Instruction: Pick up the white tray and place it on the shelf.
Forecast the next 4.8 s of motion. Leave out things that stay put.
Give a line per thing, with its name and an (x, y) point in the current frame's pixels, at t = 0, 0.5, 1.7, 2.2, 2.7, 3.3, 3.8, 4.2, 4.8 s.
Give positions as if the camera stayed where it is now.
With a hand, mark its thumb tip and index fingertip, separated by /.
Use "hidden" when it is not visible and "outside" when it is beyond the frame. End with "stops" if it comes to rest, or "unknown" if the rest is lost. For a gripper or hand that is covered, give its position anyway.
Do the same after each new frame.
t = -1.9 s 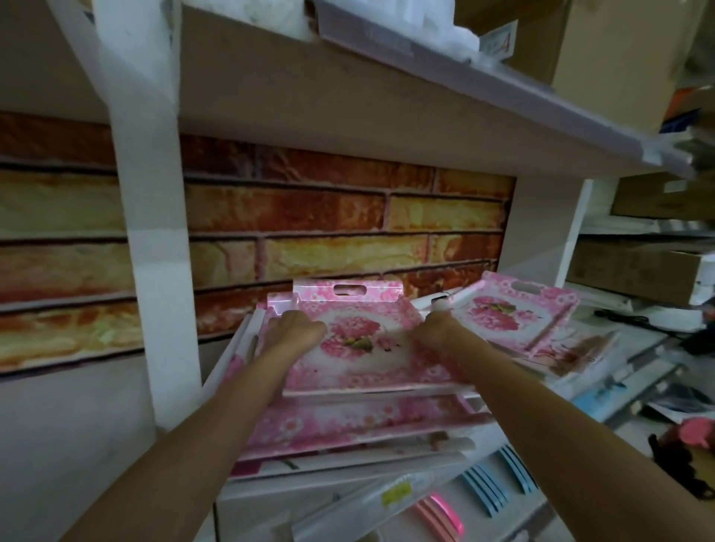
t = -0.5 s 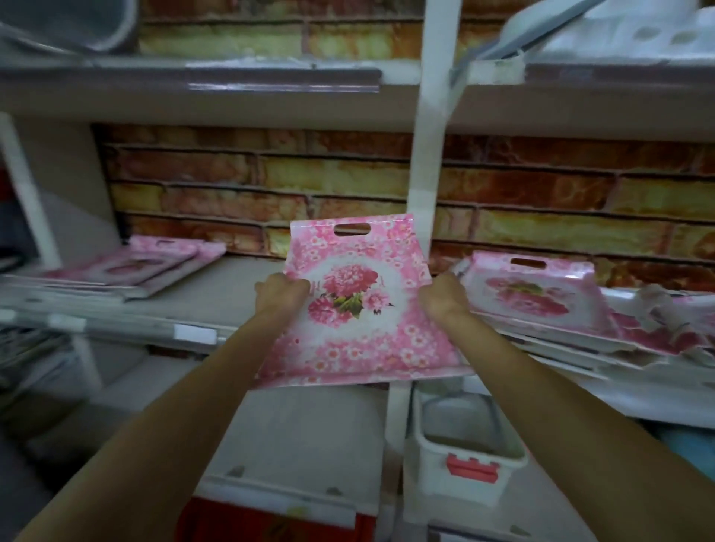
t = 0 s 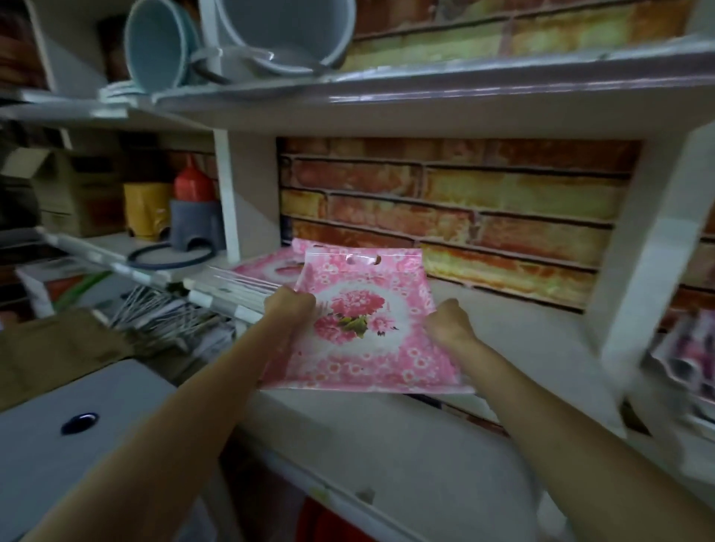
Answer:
pink floral tray: (357, 318) (324, 289) (302, 264) (321, 266) stops
left hand: (311, 303)/(301, 305) (293, 274)/(283, 272) (293, 252)/(288, 253) (347, 256)/(341, 261) (514, 292)/(506, 299) outside outside outside outside
right hand: (424, 314)/(441, 310) (375, 289)/(379, 297) (341, 272)/(338, 272) (383, 274)/(387, 276) (554, 309)/(552, 321) outside outside outside outside

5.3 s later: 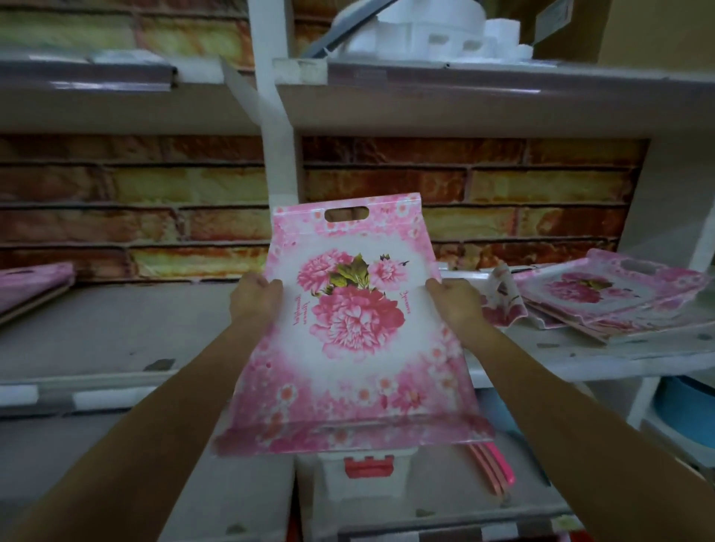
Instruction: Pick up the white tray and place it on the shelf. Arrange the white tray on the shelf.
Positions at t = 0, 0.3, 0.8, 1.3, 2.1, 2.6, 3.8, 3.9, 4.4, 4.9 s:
large pink peony tray: (352, 318) (280, 316) (167, 331) (172, 325) (180, 322) (190, 317) stops
white tray with pink orchids: (500, 300) (500, 300) (500, 300) (500, 300) (500, 300) (500, 300) (399, 287) (403, 292) (437, 291) (466, 288)
left hand: (271, 283)/(266, 286) (186, 290)/(181, 294) (59, 312)/(63, 321) (114, 297)/(108, 310) (159, 287)/(147, 289) (268, 276)/(262, 282) (399, 300)/(392, 313) (401, 300)/(392, 314) (401, 296)/(392, 302) (380, 302)/(363, 308)
right hand: (430, 280)/(425, 299) (357, 275)/(363, 295) (228, 295)/(231, 310) (226, 310)/(219, 311) (229, 304)/(224, 307) (315, 288)/(320, 294) (433, 293)/(440, 300) (435, 288)/(442, 297) (449, 281)/(460, 287) (435, 289)/(443, 285)

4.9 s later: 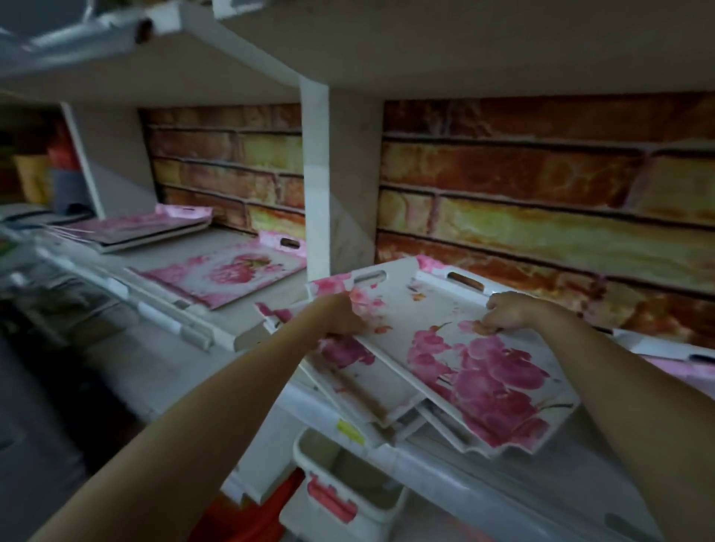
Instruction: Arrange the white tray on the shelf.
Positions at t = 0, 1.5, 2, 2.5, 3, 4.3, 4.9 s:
white tray with pink orchids: (436, 346) (240, 348) (158, 324) (186, 286) (217, 279) (229, 270) (229, 270)
left hand: (359, 319)/(347, 319) (111, 311)/(124, 310) (31, 305)/(43, 303) (119, 247)/(124, 247) (174, 245)/(178, 246) (254, 247)/(254, 249) (347, 284)/(365, 279)
right hand: (481, 330)/(496, 329) (306, 291)/(323, 287) (221, 279)/(235, 279) (247, 262)/(252, 263) (263, 269)/(272, 272) (286, 268)/(282, 275) (413, 323)/(430, 329)

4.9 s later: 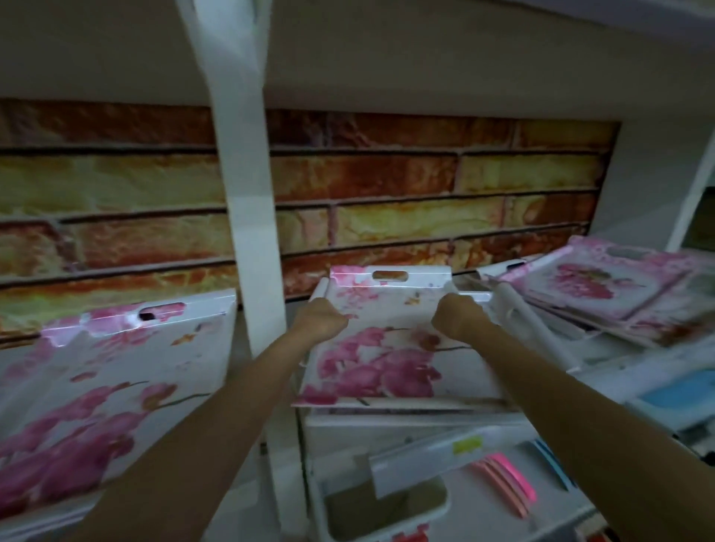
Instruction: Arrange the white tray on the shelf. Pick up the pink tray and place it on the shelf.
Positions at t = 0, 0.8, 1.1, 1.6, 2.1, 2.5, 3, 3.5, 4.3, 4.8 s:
white tray with pink orchids: (385, 346) (407, 344) (387, 343) (248, 413) (53, 413) (64, 404) (80, 412) (110, 383) stops
left hand: (350, 321)/(344, 309) (339, 301)/(319, 297) (294, 287)/(294, 286) (97, 355)/(95, 345) outside outside outside (68, 370)/(64, 380) (375, 312)/(378, 320) (434, 313)/(436, 317)
right hand: (438, 322)/(441, 320) (485, 316)/(487, 327) (490, 314)/(496, 325) (384, 372)/(406, 374) (166, 338)/(190, 348) (161, 351)/(163, 365) (170, 364)/(166, 372) (187, 386)/(209, 382) (448, 322)/(451, 325) (522, 325)/(518, 325)

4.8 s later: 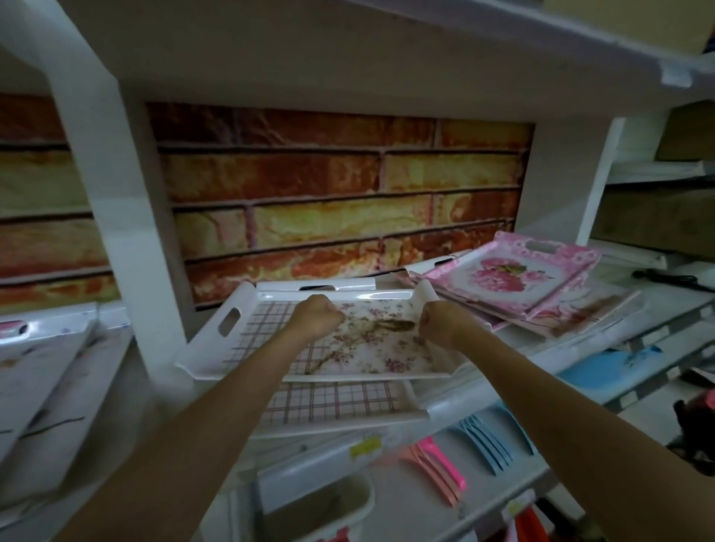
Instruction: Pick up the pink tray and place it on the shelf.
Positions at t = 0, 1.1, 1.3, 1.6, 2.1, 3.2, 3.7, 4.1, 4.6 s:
stained white plaid tray: (330, 341) (323, 341) (318, 340) (338, 353) (371, 404) outside outside outside outside
left hand: (341, 315)/(341, 319) (221, 311)/(221, 307) (219, 310)/(219, 297) (225, 322)/(227, 316) (251, 385)/(252, 371) unknown
right hand: (424, 322)/(424, 322) (336, 324)/(359, 329) (326, 325)/(351, 331) (357, 342)/(369, 341) (434, 402)/(460, 374) outside outside outside outside

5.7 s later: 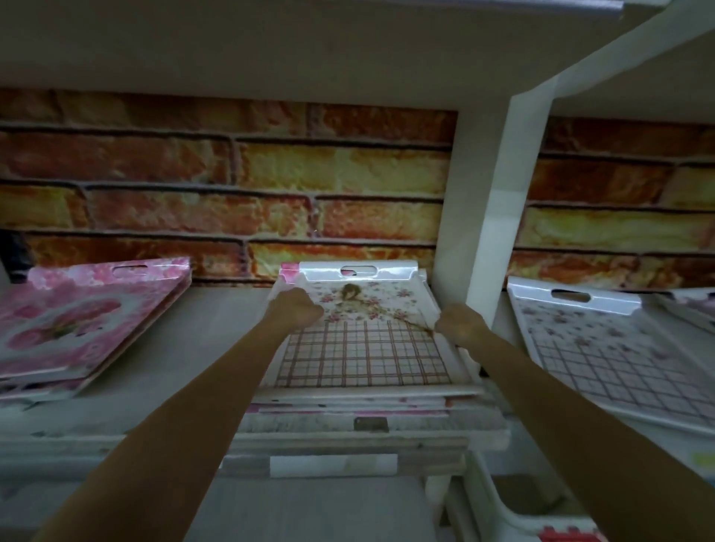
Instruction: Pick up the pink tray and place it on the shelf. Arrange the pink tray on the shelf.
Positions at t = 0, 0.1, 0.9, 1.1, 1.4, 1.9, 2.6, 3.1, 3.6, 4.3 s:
white plaid floral tray: (603, 358) (603, 358) (603, 358) (603, 358) (614, 360) (600, 362) (616, 367) (678, 415) (617, 432) (364, 346)
left hand: (323, 310)/(312, 321) (339, 311)/(329, 322) (536, 323)/(530, 332) (565, 338)/(549, 341) (570, 342)/(531, 324) (551, 333)/(518, 320) (556, 322)/(529, 317) (591, 351)/(565, 339) (560, 374)/(529, 357) (294, 317)/(291, 318)
right hand: (435, 323)/(436, 328) (449, 325)/(446, 331) (656, 340)/(638, 341) (712, 355)/(691, 358) outside/(706, 369) (697, 357)/(697, 361) outside outside outside (445, 314)/(448, 320)

